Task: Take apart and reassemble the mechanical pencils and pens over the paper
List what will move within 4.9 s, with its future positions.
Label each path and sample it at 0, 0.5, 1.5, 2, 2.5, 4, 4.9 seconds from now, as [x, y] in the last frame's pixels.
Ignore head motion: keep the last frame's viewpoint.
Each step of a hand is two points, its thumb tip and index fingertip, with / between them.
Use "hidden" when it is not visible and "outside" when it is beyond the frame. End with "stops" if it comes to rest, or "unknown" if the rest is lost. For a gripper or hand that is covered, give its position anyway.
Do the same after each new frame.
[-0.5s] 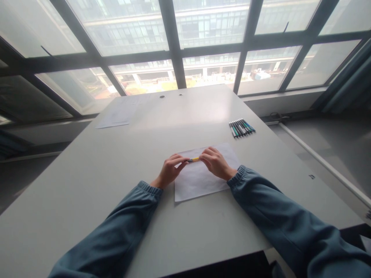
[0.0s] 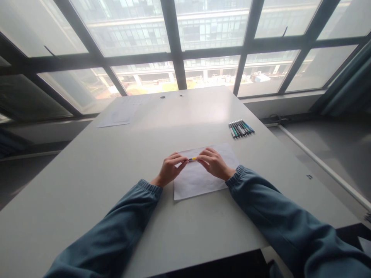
yellow pen with black grip: [194, 159] [194, 159] [205, 147] [202, 149] [197, 154] stops
thin pen refill: [192, 158] [183, 149] [184, 149] [185, 151] hidden hidden hidden
left hand: [188, 161]/[189, 162] [177, 153]/[178, 154] [177, 152]/[178, 153] [180, 154]/[182, 155] [184, 156]/[186, 155] stops
right hand: [199, 160]/[195, 159] [202, 160]/[199, 159] [210, 148]/[208, 147] [209, 149]/[206, 149] [202, 153]/[200, 154] stops

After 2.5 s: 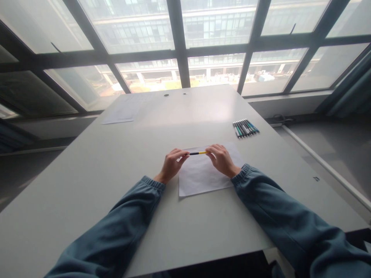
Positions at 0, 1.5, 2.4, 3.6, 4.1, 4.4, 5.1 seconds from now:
left hand: [189, 156]/[190, 154] [187, 153]/[187, 155] [189, 154]/[188, 155] [184, 152]/[185, 157] [189, 155]/[188, 156] [192, 158]/[188, 148] [188, 154]/[186, 162]

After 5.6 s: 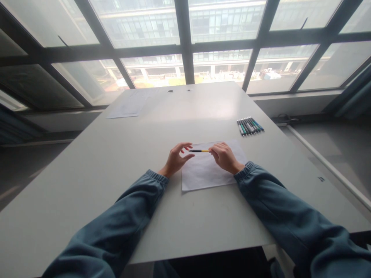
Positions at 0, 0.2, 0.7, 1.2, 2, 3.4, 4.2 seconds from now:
yellow pen with black grip: [203, 151] [203, 151] [203, 151] [202, 152] [205, 148] [221, 147] [215, 149]
left hand: [195, 153]/[192, 147] [189, 149]/[188, 158] [193, 152]/[191, 153] [191, 150]/[188, 160] [191, 154]/[192, 161] [198, 166]/[200, 155] [199, 167]/[201, 154]
right hand: [210, 150]/[210, 155] [209, 150]/[210, 155] [210, 150]/[210, 155] [209, 151]/[210, 155] [215, 138]/[211, 142] [209, 144]/[210, 147] [204, 152]/[208, 154]

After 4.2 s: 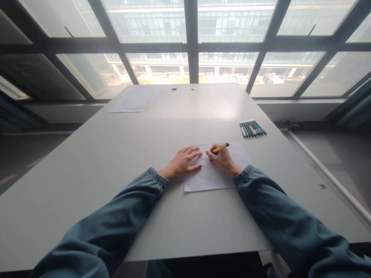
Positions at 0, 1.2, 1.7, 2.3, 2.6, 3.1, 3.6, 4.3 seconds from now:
yellow pen with black grip: [219, 149] [211, 152] [213, 145] [251, 115] [268, 117] [261, 127] [266, 127] [266, 127]
left hand: [201, 166]/[203, 154] [206, 170]/[212, 162] [204, 166]/[210, 152] [201, 164]/[203, 154] [200, 164]/[203, 153] [200, 164]/[202, 153] [191, 158]/[190, 146] [197, 172]/[195, 158]
right hand: [207, 152]/[210, 154] [213, 154]/[207, 144] [211, 149]/[206, 147] [248, 118]/[249, 116] [267, 118]/[267, 117] [260, 126]/[260, 126] [251, 132]/[248, 129] [224, 159]/[222, 150]

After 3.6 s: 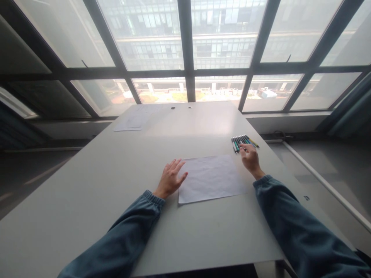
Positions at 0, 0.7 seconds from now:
left hand: [187, 173]/[186, 162] [193, 187]/[190, 173]
right hand: [241, 148]/[239, 145] [217, 174]/[216, 164]

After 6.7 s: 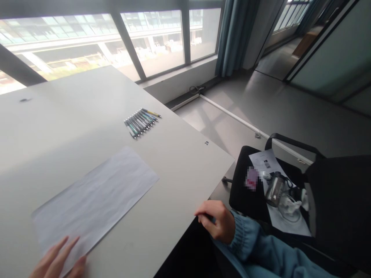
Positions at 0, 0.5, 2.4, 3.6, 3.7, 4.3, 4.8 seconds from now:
bunch of pens and mechanical pencils: [141, 124] [141, 124] hidden outside outside outside outside
right hand: [200, 216]/[193, 219] [125, 190]/[117, 194] unknown

